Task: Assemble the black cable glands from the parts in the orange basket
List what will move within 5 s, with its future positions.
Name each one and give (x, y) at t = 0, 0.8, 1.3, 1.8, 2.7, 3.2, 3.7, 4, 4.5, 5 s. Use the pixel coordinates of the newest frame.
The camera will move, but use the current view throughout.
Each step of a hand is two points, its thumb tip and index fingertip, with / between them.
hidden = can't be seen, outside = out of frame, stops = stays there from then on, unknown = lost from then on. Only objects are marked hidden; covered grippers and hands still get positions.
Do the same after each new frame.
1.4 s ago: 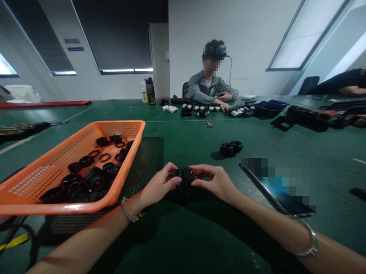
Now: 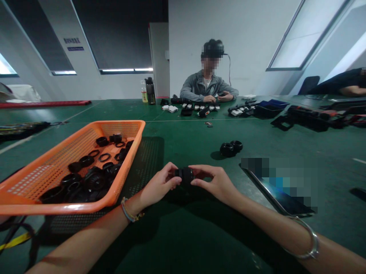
left hand: (182, 178)/(178, 176) (181, 179)/(178, 176) (181, 180)/(178, 177) (183, 183)/(179, 177) (187, 191)/(186, 179) (186, 185)/(186, 172) (186, 186)/(189, 176) (186, 187)/(188, 179) (186, 191)/(187, 176) (187, 186)/(187, 172)
right hand: (189, 182)/(185, 169) (191, 185)/(187, 170) (190, 184)/(186, 170) (190, 184)/(186, 173) (190, 186)/(185, 176) (189, 182)/(183, 171) (189, 188)/(182, 172) (189, 187)/(183, 175) (191, 181)/(185, 180) (191, 184)/(184, 168)

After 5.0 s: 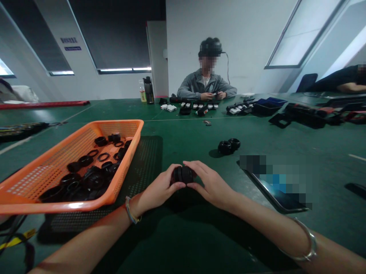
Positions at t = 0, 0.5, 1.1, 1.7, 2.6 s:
left hand: (185, 184)/(185, 170) (185, 192)/(183, 173) (186, 187)/(183, 166) (183, 189)/(184, 173) (185, 190)/(186, 173)
right hand: (189, 182)/(181, 166) (188, 185)/(183, 177) (188, 182)/(182, 171) (188, 181)/(183, 177) (189, 186)/(181, 173)

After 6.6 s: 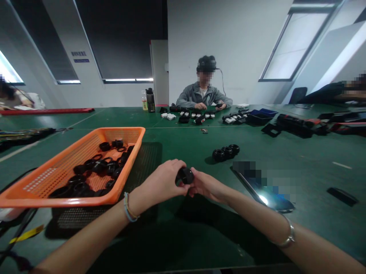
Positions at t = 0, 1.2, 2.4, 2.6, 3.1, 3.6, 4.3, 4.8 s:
left hand: (185, 185)/(187, 173) (179, 176)/(179, 164) (178, 179)/(178, 167) stops
right hand: (188, 168)/(183, 181) (188, 180)/(183, 164) (189, 179)/(184, 168) (189, 179)/(183, 166) (190, 180)/(183, 165) (189, 178)/(184, 166) (190, 180)/(184, 165) (189, 180)/(185, 168)

